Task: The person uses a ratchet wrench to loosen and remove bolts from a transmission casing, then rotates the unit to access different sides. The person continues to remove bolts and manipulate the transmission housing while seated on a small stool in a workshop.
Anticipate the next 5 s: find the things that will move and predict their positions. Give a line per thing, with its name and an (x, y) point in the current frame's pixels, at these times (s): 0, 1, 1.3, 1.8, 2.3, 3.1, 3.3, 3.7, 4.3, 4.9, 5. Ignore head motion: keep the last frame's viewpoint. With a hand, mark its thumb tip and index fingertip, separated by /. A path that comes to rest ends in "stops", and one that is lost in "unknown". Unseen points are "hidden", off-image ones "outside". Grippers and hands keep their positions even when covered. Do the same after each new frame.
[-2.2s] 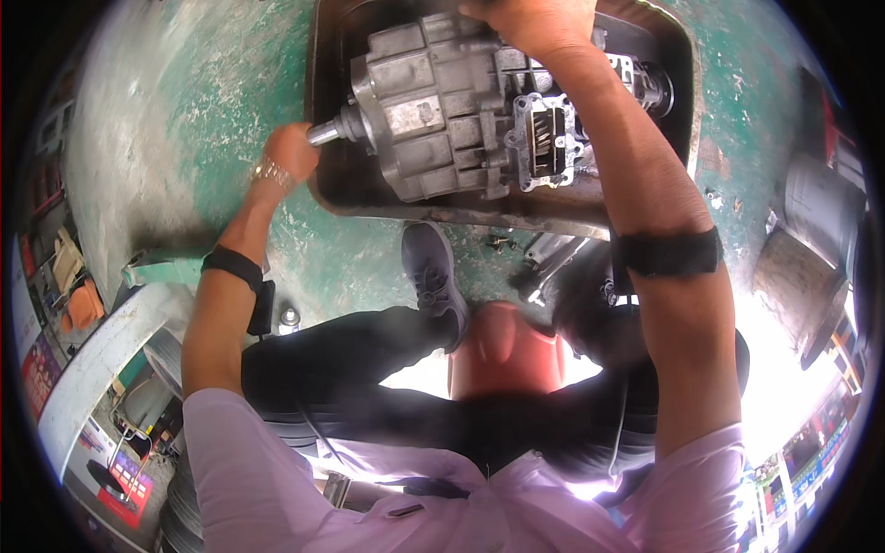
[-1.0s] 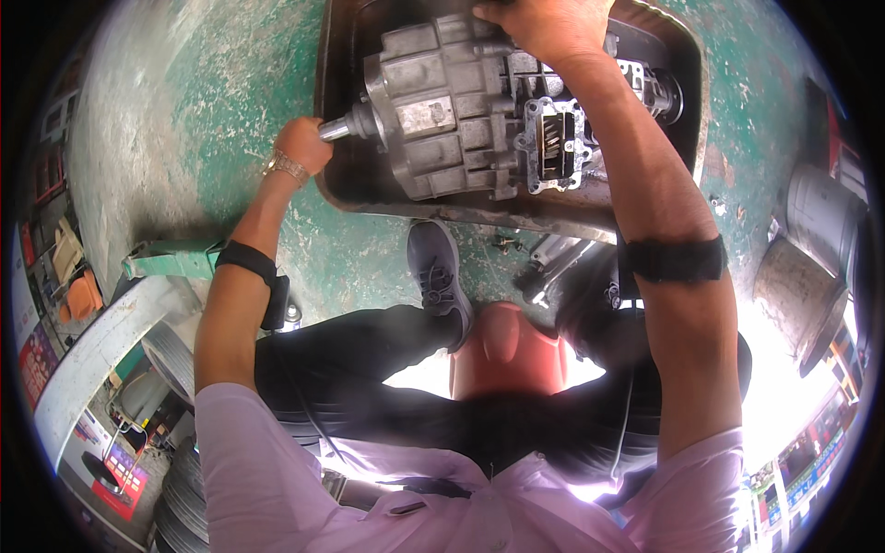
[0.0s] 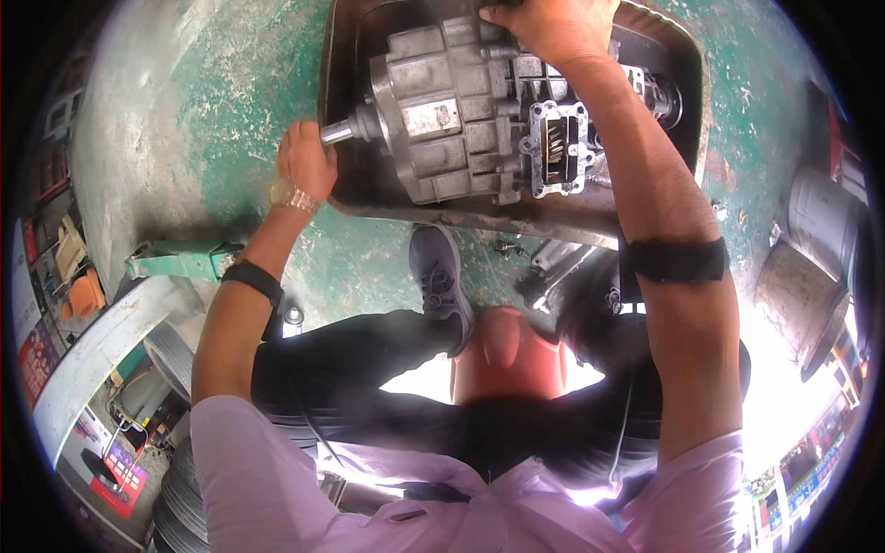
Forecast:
left hand: (324, 150)/(315, 127) (321, 145)/(317, 141) (321, 147)/(322, 142) (322, 152)/(323, 150) (325, 151)/(316, 138) (323, 151)/(321, 147) (327, 154)/(320, 143) (328, 153)/(319, 143) (333, 150)/(327, 146) stops
right hand: (501, 7)/outside (499, 12)/outside (492, 14)/outside (491, 16)/outside (495, 14)/outside (489, 14)/outside (488, 14)/outside (489, 12)/outside (481, 19)/outside stops

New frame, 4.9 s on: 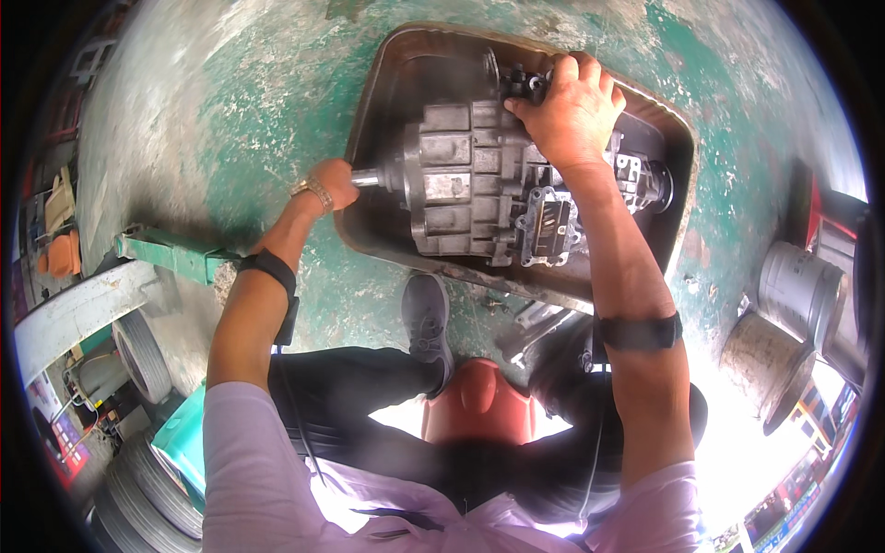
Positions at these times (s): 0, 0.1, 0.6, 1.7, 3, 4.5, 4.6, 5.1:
left hand: (349, 189)/(344, 182) (350, 187)/(346, 179) (345, 181)/(344, 172) (343, 186)/(343, 180) (343, 183)/(345, 173) (243, 231)/(229, 193) (255, 275)/(241, 231) (459, 291)/(446, 254)
right hand: (516, 96)/(559, 65) (516, 97)/(559, 67) (523, 98)/(565, 67) (522, 96)/(565, 63) (527, 94)/(569, 59) (543, 128)/(607, 77) (562, 154)/(625, 121) (574, 295)/(588, 291)

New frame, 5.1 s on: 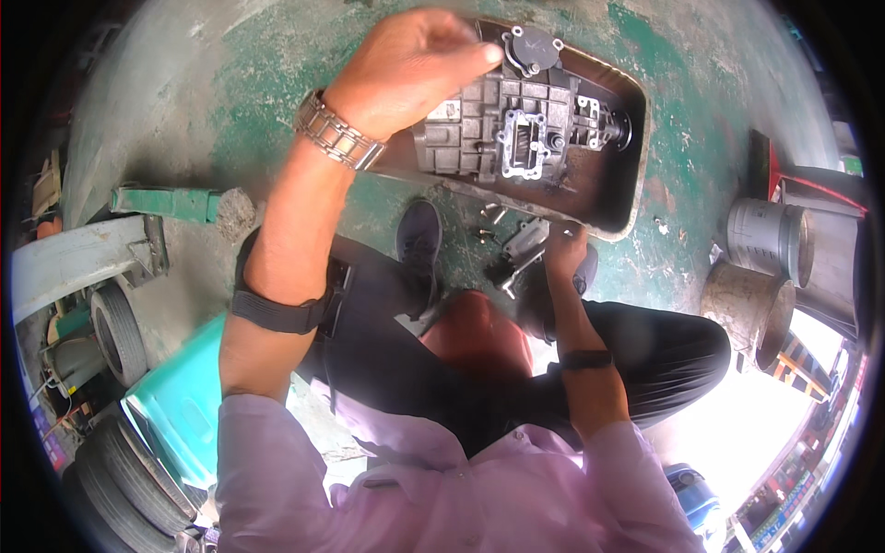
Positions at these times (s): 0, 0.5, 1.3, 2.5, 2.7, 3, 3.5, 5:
chrome ratchet wrench with socket: (528, 264) (537, 260) (529, 269) (566, 194) (619, 178) (609, 197) (454, 212) (444, 196)
left hand: (487, 60)/(475, 59) (510, 80)/(495, 79) (513, 100)/(489, 88) (495, 145)/(479, 150) (515, 150)/(508, 172) (504, 150)/(512, 165) (440, 136)/(439, 136) (438, 137)/(433, 141)
right hand: (555, 226)/(568, 222) (514, 273)/(520, 281) (506, 285)/(510, 288) (530, 183)/(526, 188) (571, 159)/(569, 163) (556, 174)/(548, 165) (442, 258)/(459, 214) (446, 242)/(439, 233)

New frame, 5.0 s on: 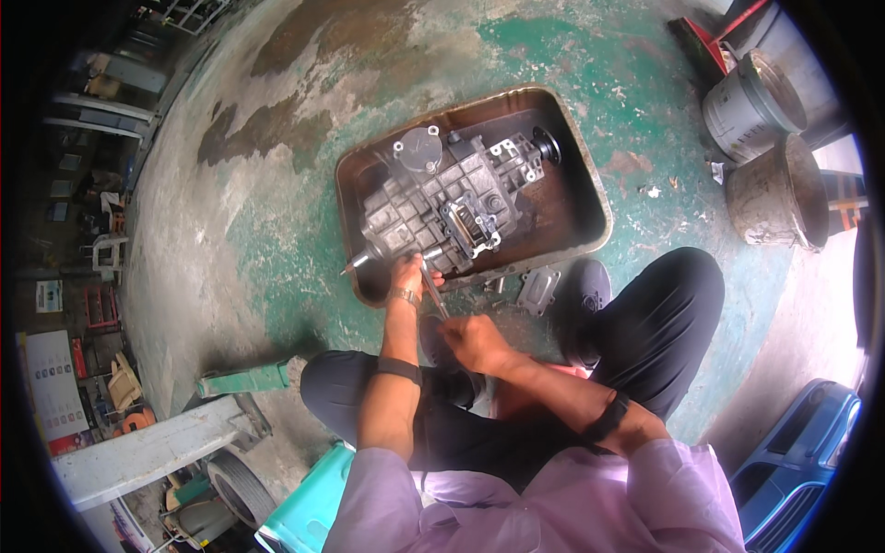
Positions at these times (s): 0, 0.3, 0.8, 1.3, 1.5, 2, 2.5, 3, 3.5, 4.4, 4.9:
chrome ratchet wrench with socket: (437, 299) (441, 297) (446, 292) (446, 294) (445, 295) (443, 305) (435, 304) (438, 303) (449, 299) (455, 293) (451, 299)
left hand: (417, 251)/(418, 254) (422, 252)/(425, 258) (428, 256)/(426, 264) (430, 258)/(420, 257) (429, 260)/(414, 253) (430, 261)/(414, 257) (427, 257)/(421, 261) (428, 254)/(423, 264) (430, 256)/(415, 258) (429, 257)/(417, 260) (431, 269)/(415, 264)
right hand: (449, 335)/(442, 332) (456, 324)/(449, 315) (465, 322)/(460, 314) (461, 329)/(460, 321) (454, 337)/(457, 326) (438, 348)/(447, 335) (427, 352)/(436, 339) (438, 342)/(436, 339) (453, 332)/(452, 329) (466, 317)/(468, 313) (463, 328)/(459, 325)

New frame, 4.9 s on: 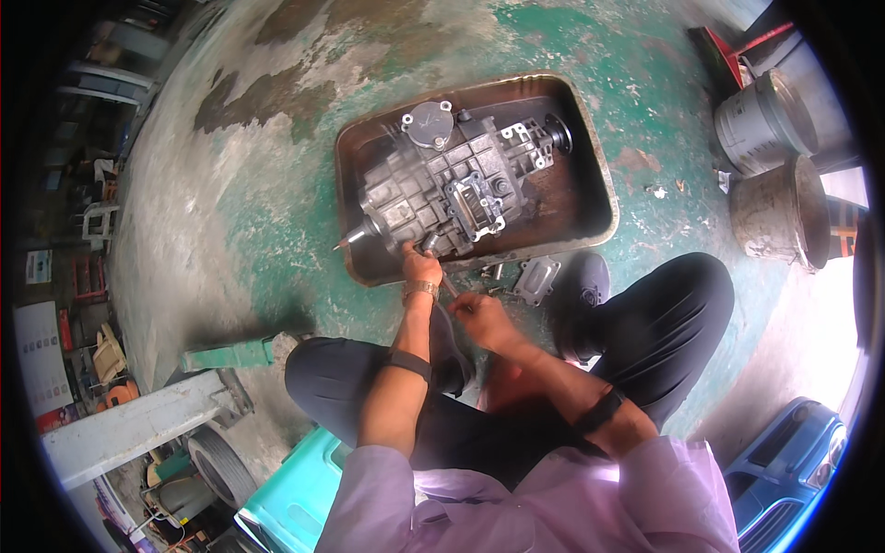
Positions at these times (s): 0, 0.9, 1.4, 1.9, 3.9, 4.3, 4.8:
chrome ratchet wrench with socket: (448, 282) (437, 281) (441, 277) (448, 285) (394, 220) (397, 221) (405, 224)
left hand: (429, 250)/(412, 243) (428, 241)/(416, 242) (433, 228)/(416, 234) (429, 227)/(412, 226) (380, 172)/(382, 182) (381, 174)/(385, 185) (379, 179)/(382, 193)
right hand: (459, 312)/(455, 309) (441, 307)/(433, 306) (442, 305)/(437, 290) (452, 313)/(455, 307) (389, 243)/(398, 256) (393, 240)/(399, 251) (410, 237)/(411, 248)

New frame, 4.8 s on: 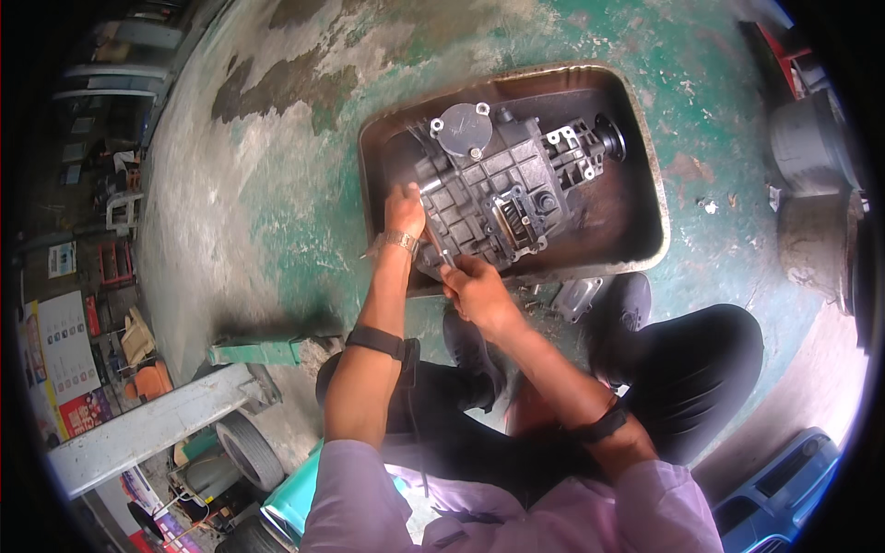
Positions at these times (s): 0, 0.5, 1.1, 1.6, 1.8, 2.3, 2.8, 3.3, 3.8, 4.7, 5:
chrome ratchet wrench with socket: (437, 238) (442, 236) (443, 238) (440, 234) (448, 225) (483, 249) (518, 298) (506, 304) (503, 302) (485, 312) (486, 299)
left hand: (408, 182)/(411, 194) (412, 185)/(408, 191) (413, 186)/(406, 193) (413, 182)/(418, 186) (418, 181)/(421, 184) (444, 214)/(452, 223) (490, 238)/(497, 237) (479, 234)/(476, 234) (483, 224)/(477, 228) (463, 237)/(476, 242) (454, 241)/(465, 237)
right hand: (442, 263)/(443, 274) (458, 269)/(459, 276) (461, 270)/(461, 277) (440, 281)/(440, 258) (447, 260)/(441, 246) (507, 273)/(500, 258) (536, 351)/(534, 340) (518, 351)/(518, 350) (505, 346)/(505, 344) (485, 357)/(487, 350) (496, 346)/(497, 349)

